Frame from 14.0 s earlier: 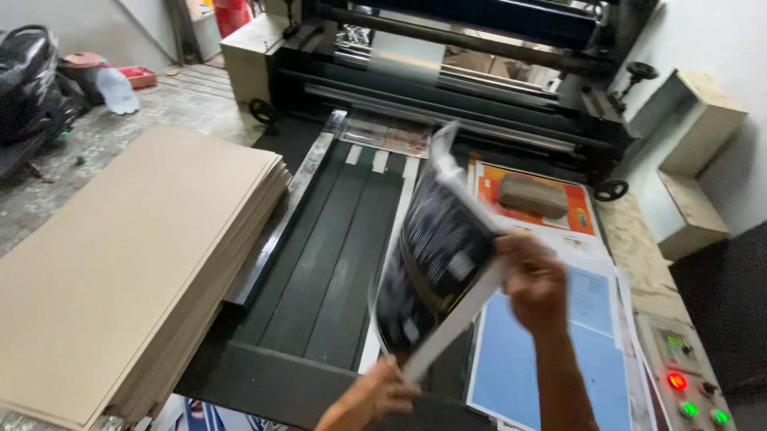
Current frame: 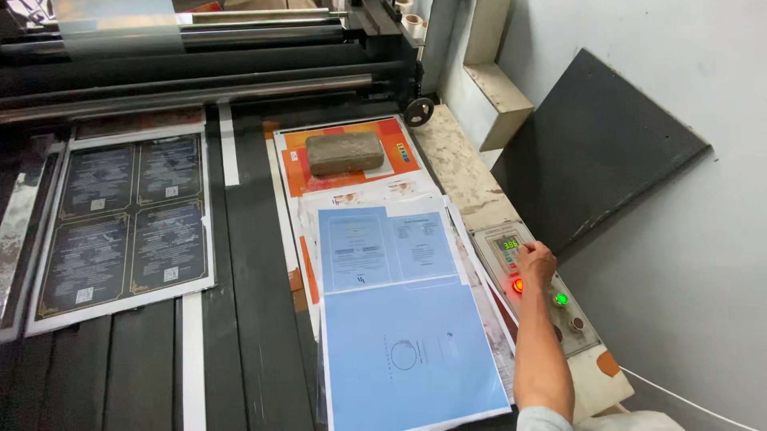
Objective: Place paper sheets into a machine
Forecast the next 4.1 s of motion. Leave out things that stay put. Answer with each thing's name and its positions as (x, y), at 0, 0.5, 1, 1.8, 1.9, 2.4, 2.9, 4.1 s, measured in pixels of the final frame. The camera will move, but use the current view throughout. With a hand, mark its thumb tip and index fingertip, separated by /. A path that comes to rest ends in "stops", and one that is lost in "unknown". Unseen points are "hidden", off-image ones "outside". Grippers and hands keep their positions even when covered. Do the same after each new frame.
right hand: (521, 246)/(524, 245) (416, 290)/(416, 281) (264, 422)/(255, 398) (240, 405)/(243, 378) (235, 398)/(238, 373) (238, 345)/(238, 342) (163, 389)/(169, 377) outside

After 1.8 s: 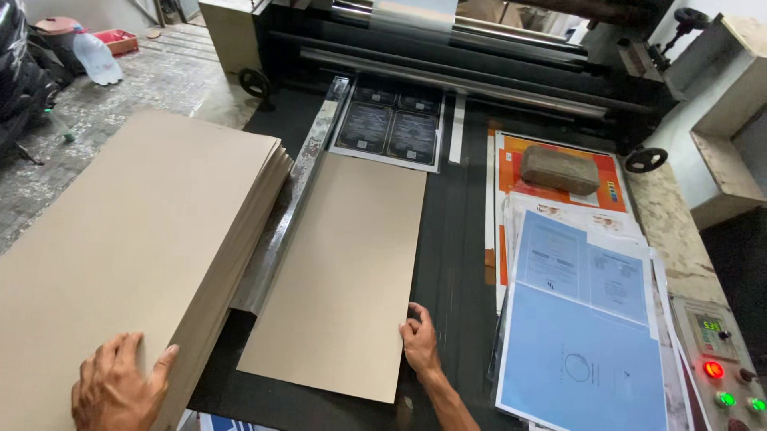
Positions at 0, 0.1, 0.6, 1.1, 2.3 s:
beige cardboard sheet: (344, 269) (343, 264) (341, 241) (304, 215) (304, 215)
beige cardboard sheet: (126, 257) (126, 257) (118, 254) (110, 260) (338, 360)
left hand: (173, 350)/(139, 334) (167, 357)/(135, 343) (143, 365)/(134, 378) (154, 353)/(143, 375) (165, 365)/(155, 358)
right hand: (403, 322)/(407, 305) (402, 315)/(405, 299) (407, 279)/(404, 277) (372, 281)/(372, 275) (408, 417)/(406, 405)

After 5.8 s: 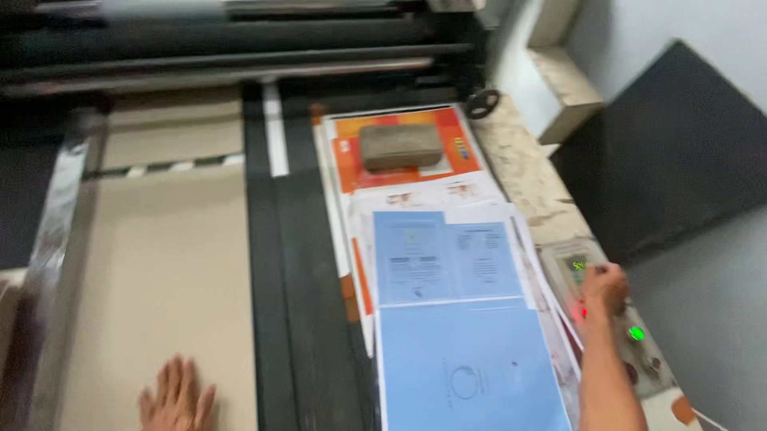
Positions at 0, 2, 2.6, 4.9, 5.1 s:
beige cardboard sheet: (162, 305) (180, 161) stops
beige cardboard sheet: hidden hidden outside (172, 302) (172, 292)
small black control knob: (597, 271) (641, 297) (641, 297) (594, 268) (593, 270)
right hand: (593, 269)/(594, 269) (331, 359)/(328, 346) outside (584, 262)/(584, 263) (584, 262)/(585, 264)

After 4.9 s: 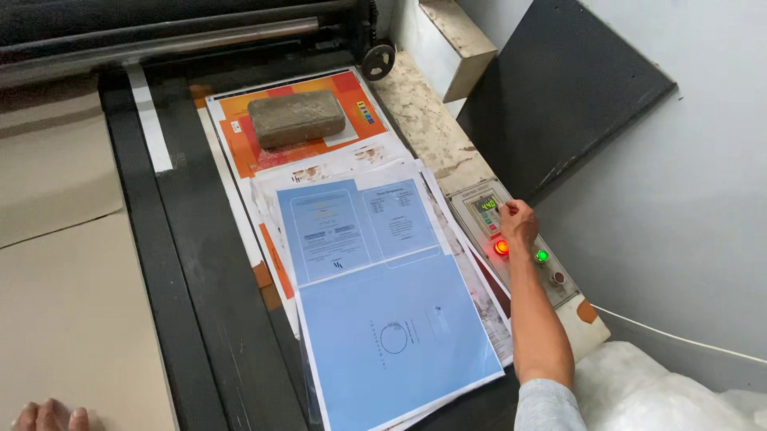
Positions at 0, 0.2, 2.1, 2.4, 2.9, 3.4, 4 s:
beige cardboard sheet: (66, 335) (65, 324) outside stops
small black control knob: (508, 208) (508, 210) (451, 265) stops
left hand: (81, 399)/(45, 388) (78, 391)/(50, 383) outside outside outside outside outside
right hand: (503, 205)/(504, 206) (503, 205)/(504, 207) (285, 299)/(282, 297) outside outside outside outside

